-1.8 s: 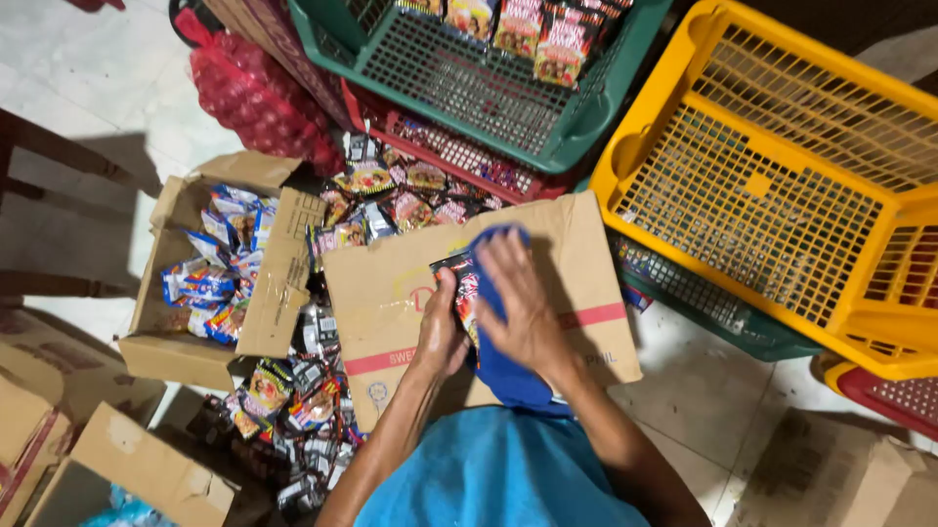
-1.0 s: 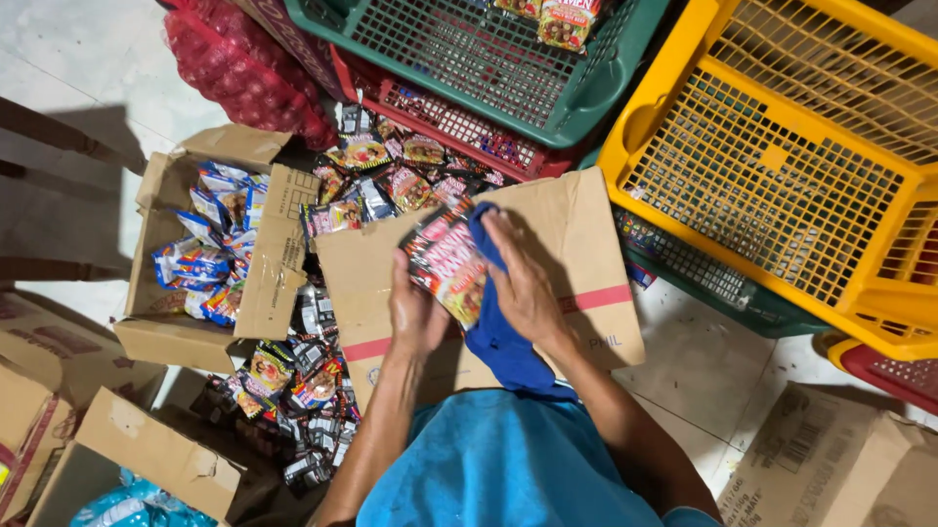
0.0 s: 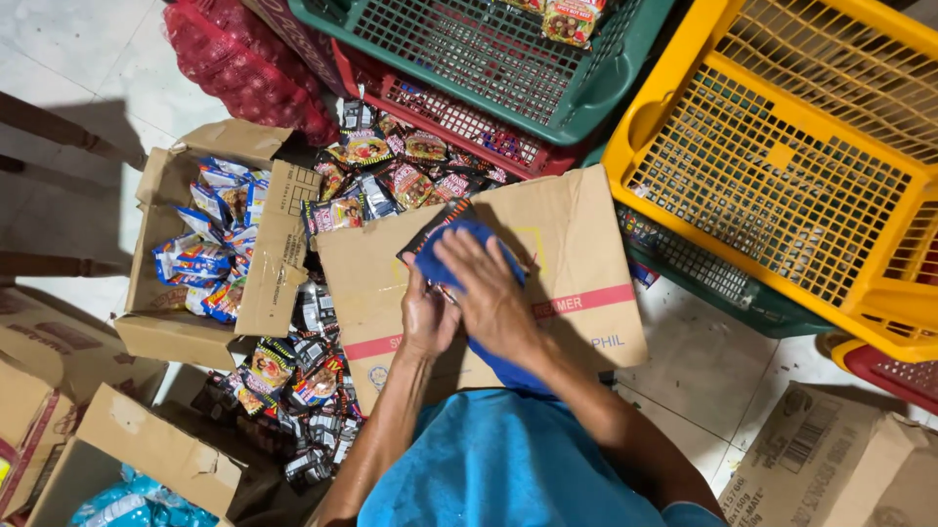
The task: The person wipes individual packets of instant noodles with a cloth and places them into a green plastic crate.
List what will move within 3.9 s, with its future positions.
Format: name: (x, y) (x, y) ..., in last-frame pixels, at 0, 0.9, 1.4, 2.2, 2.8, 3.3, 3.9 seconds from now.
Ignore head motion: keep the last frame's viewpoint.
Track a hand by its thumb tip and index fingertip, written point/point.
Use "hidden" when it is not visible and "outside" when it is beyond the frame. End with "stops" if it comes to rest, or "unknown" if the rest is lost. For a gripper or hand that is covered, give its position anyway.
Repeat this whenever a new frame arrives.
blue cloth: (488, 300) (500, 326) (504, 306) (489, 311) (490, 311) (499, 333) (492, 298)
left hand: (407, 260)/(450, 243) (376, 248)/(424, 219) (359, 251)/(405, 218) (423, 245)/(450, 234) (413, 250)/(452, 235) (456, 289)/(454, 257) (459, 299)/(464, 286)
right hand: (452, 287)/(439, 244) (488, 267)/(475, 226) (512, 241)/(511, 216) (490, 323)/(476, 301) (482, 311)/(454, 284) (488, 286)/(454, 247) (464, 291)/(429, 262)

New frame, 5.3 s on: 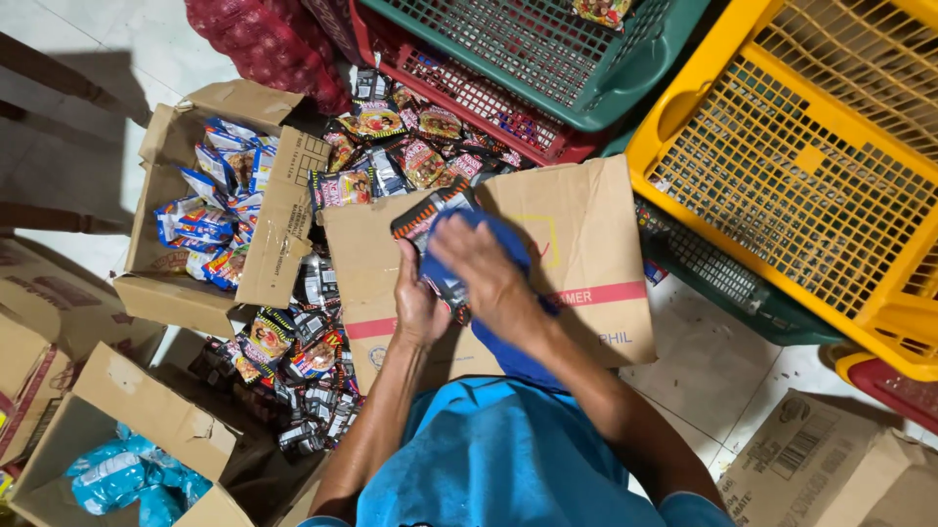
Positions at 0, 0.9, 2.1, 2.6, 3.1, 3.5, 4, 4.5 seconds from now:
black and red ramen packet: (434, 237) (427, 261) (421, 249) (407, 229) (409, 241) (408, 240) (423, 251) (428, 253)
blue cloth: (495, 300) (505, 330) (509, 321) (485, 284) (499, 297) (488, 293) (503, 277) (508, 308)
left hand: (397, 244)/(438, 229) (444, 279)/(435, 246) (434, 268)/(427, 239) (382, 230)/(413, 221) (383, 235)/(398, 218) (386, 236)/(403, 220) (426, 254)/(426, 237) (439, 255)/(446, 247)
right hand: (469, 270)/(433, 240) (489, 265)/(452, 229) (492, 271)/(469, 232) (464, 311)/(432, 294) (478, 293)/(448, 277) (462, 315)/(431, 302) (488, 283)/(482, 247) (480, 271)/(476, 226)

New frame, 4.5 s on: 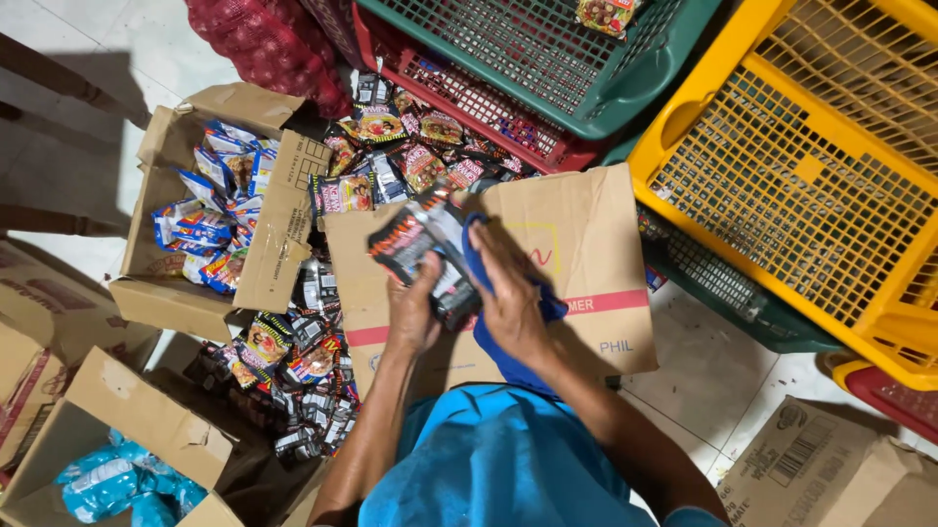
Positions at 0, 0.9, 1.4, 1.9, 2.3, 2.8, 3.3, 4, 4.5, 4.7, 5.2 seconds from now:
black and red ramen packet: (429, 256) (430, 261) (444, 266) (462, 243) (473, 247) (472, 257) (477, 262) (511, 220) (538, 89) (548, 15) (568, 5)
blue cloth: (513, 315) (514, 337) (498, 345) stops
left hand: (440, 258)/(447, 250) (418, 271)/(419, 242) (374, 244)/(428, 225) (423, 221)/(418, 221) (423, 208)/(425, 205) (422, 215)/(422, 223) (429, 219)/(430, 222) (474, 258)/(475, 232) (496, 118)/(488, 93) (507, 35)/(505, 7) (529, 10)/outside
right hand: (481, 275)/(479, 230) (482, 277)/(485, 243) (490, 262)/(473, 256) (541, 232)/(496, 233) (496, 245)/(493, 237) (506, 226)/(500, 211) (518, 206)/(521, 202) (574, 174)/(575, 173) (595, 59)/(596, 53) outside outside

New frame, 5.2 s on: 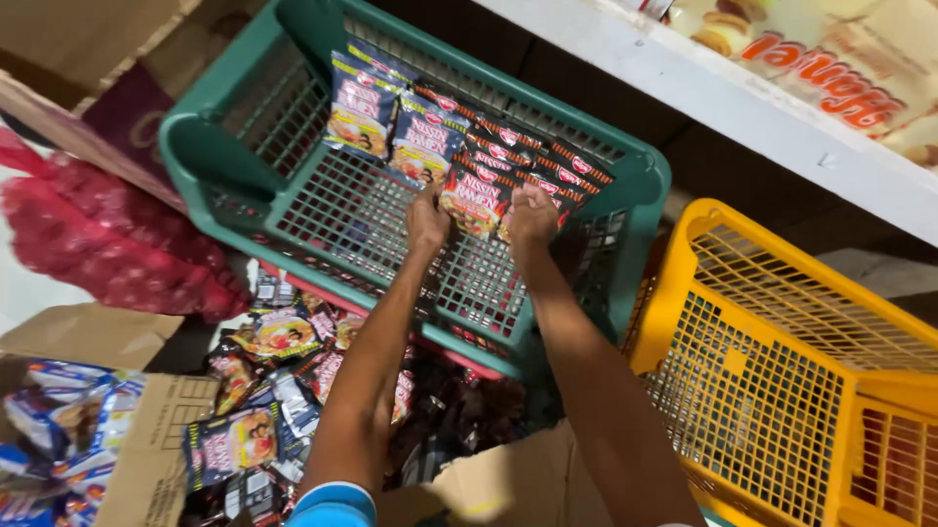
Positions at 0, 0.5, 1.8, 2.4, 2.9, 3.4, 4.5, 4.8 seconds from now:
black and red ramen packet: (478, 193) (484, 204) (484, 212) (490, 210) (452, 162) stops
left hand: (442, 203)/(448, 189) (448, 209)/(452, 199) (464, 224)/(444, 205) (465, 218)/(448, 202) (465, 237)/(437, 209) unknown
right hand: (517, 188)/(520, 185) (533, 208)/(538, 204) (510, 228)/(514, 223) (516, 233)/(518, 218) (502, 250)/(501, 231) (558, 454)/(558, 451) (551, 513)/(543, 493) (540, 511)/(532, 471)

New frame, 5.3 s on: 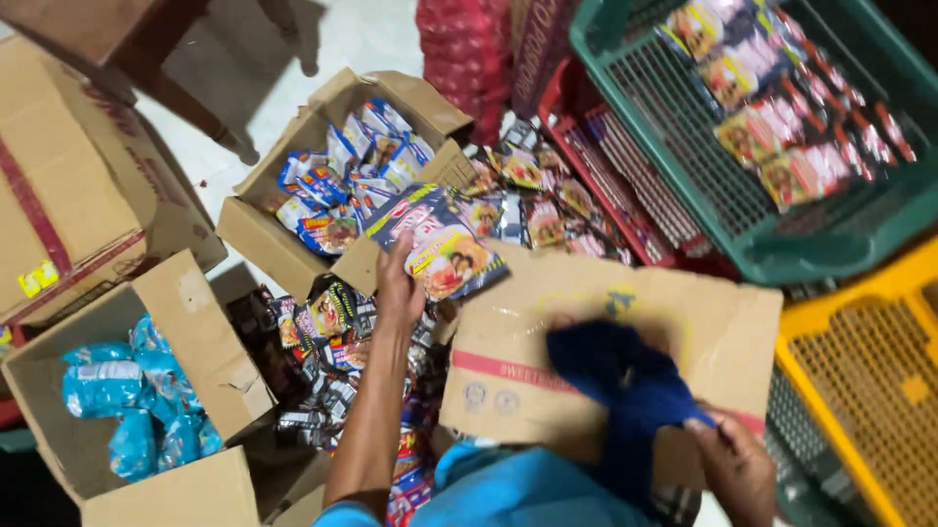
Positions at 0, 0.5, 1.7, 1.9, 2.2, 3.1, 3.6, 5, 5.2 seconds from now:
blue cloth: (627, 392) (786, 512) (671, 405) (649, 414) (661, 423) (688, 415) (666, 387) (678, 397) (673, 390)
navy and yellow ramen packet: (437, 243) (583, 333) (591, 347) (604, 369) (598, 362) (588, 321) (596, 299) (586, 298) (572, 295)
left hand: (404, 238)/(406, 221) (559, 294)/(577, 285) (588, 338)/(604, 336) (582, 330)/(614, 326) (577, 312)/(607, 318) (580, 319)/(593, 312) (572, 302)/(601, 304) (564, 297)/(578, 280) (582, 311)/(579, 288)
right hand: (695, 434)/(698, 415) (841, 515)/(829, 491) (622, 344)/(637, 308) (651, 327)/(647, 314) (647, 347)/(641, 324) (626, 374)/(649, 341) (592, 387)/(596, 349) (630, 386)/(637, 356) (605, 392)/(612, 362)

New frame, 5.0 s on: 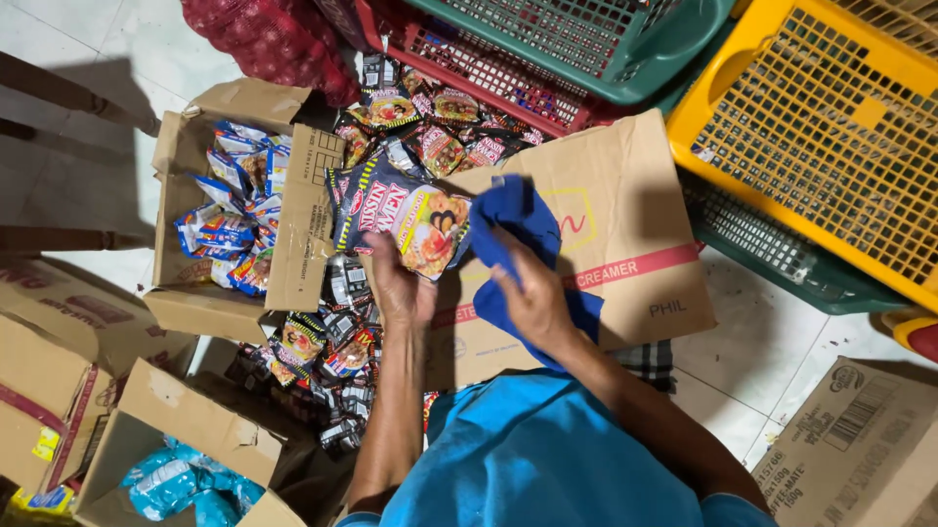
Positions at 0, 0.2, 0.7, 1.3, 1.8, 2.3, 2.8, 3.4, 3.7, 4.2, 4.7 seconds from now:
blue cloth: (525, 263) (513, 260) (514, 257) (528, 280) (538, 307) (534, 309) (540, 302) (531, 292) (502, 266) (516, 262) (514, 260)
navy and yellow ramen packet: (406, 220) (401, 223) (406, 225) (424, 224) (463, 250) (462, 250) (480, 223) (443, 268) (435, 243) (453, 287) (453, 278)
left hand: (376, 234)/(393, 206) (413, 233)/(411, 210) (410, 230)/(408, 212) (422, 245)/(423, 218) (411, 216)/(418, 216) (405, 193)/(404, 194) (376, 211)/(376, 205) (410, 252)/(422, 239) (405, 253)/(436, 233) (422, 250)/(448, 223) (418, 253)/(451, 236)
right hand: (494, 274)/(486, 243) (471, 294)/(457, 266) (480, 302)/(456, 286) (504, 239)/(491, 222) (499, 265)/(500, 229) (500, 261)/(494, 248) (519, 268)/(519, 259) (495, 304)/(484, 290) (455, 318)/(442, 272) (459, 293)/(449, 249) (463, 277)/(460, 242)

